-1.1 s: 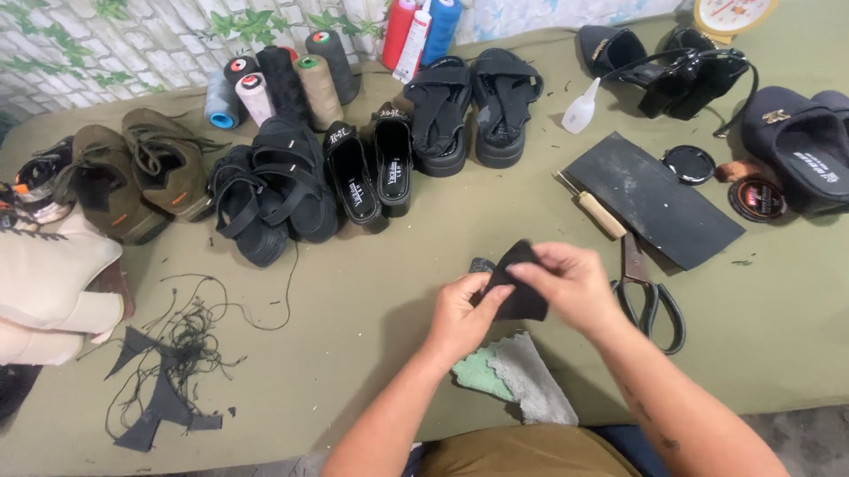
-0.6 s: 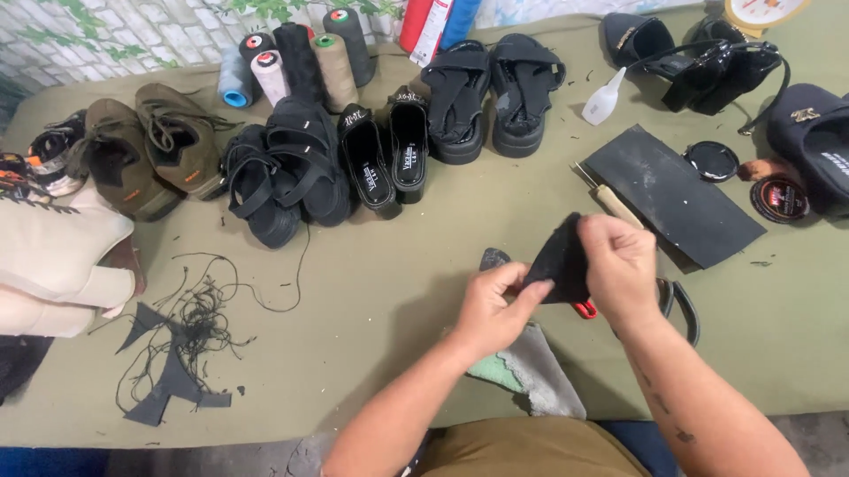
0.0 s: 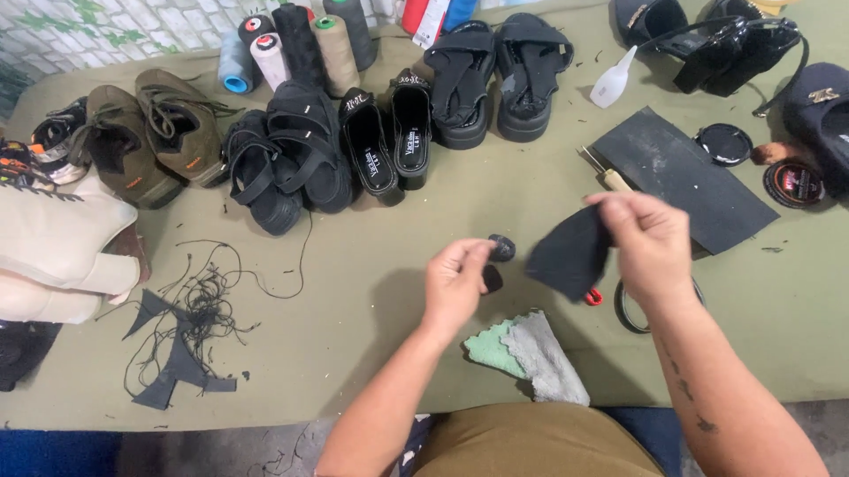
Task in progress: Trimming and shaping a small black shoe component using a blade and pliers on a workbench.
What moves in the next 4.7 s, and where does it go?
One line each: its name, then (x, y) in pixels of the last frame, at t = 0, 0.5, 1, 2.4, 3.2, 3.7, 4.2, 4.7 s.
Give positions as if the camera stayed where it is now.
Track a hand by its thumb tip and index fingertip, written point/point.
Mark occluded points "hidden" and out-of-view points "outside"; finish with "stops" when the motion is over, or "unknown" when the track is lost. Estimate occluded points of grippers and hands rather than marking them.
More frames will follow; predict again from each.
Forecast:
black pointed sole piece: (572, 253) (458, 228) (463, 239) (455, 251) (453, 248) (455, 243) (467, 230) (464, 233)
green and grey cloth: (528, 352) (528, 352) (535, 318) (466, 248) (471, 247) (469, 228) (472, 271) (468, 289)
left hand: (483, 251)/(494, 247) (456, 236)/(462, 231) (443, 237)/(450, 224) (440, 237)/(448, 236) (442, 233)/(445, 232) (442, 235)/(452, 228) (440, 238)/(449, 230) (438, 236)/(442, 236)
right hand: (607, 204)/(593, 197) (528, 284)/(527, 256) (547, 305)/(538, 294) (472, 232)/(467, 226) (476, 226)/(478, 213) (477, 227)/(475, 215) (478, 258)/(467, 254) (469, 283)/(460, 280)

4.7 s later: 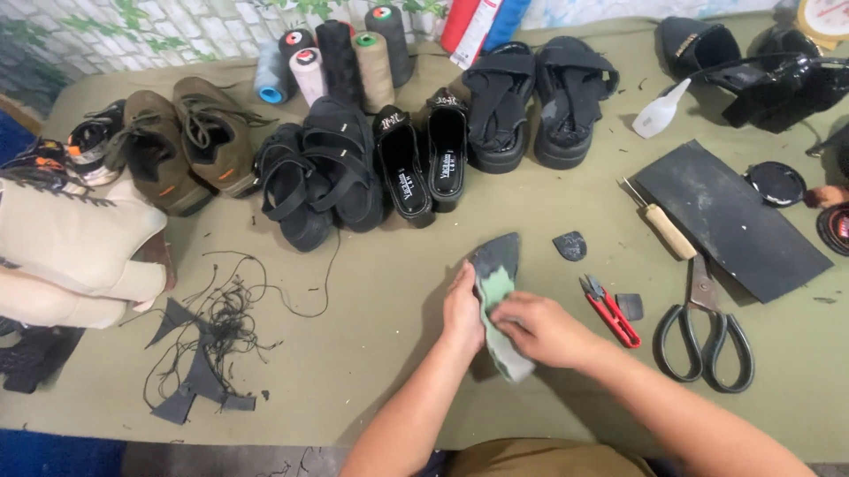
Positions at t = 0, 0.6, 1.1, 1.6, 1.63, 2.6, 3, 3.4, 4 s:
black pointed sole piece: (496, 262) (497, 266) (517, 287) (573, 311) (562, 314) (543, 308) (543, 304) (544, 309) (633, 284)
green and grey cloth: (501, 325) (511, 353) (537, 277) (537, 277) (537, 277) (537, 277) (537, 277) (537, 277) (543, 296)
left hand: (470, 265)/(472, 263) (470, 262)/(470, 259) (507, 274)/(500, 271) (521, 297)/(523, 281) (533, 310)/(529, 283) (528, 296)/(524, 305) (530, 295)/(530, 301) (526, 292)/(524, 302) (495, 276)/(502, 276)
right hand: (503, 318)/(493, 314) (525, 337)/(516, 328) (534, 288)/(525, 271) (603, 270)/(602, 293) (591, 277)/(592, 300) (591, 299)/(592, 298) (565, 307)/(549, 305) (561, 299)/(550, 301) (607, 287)/(597, 272)

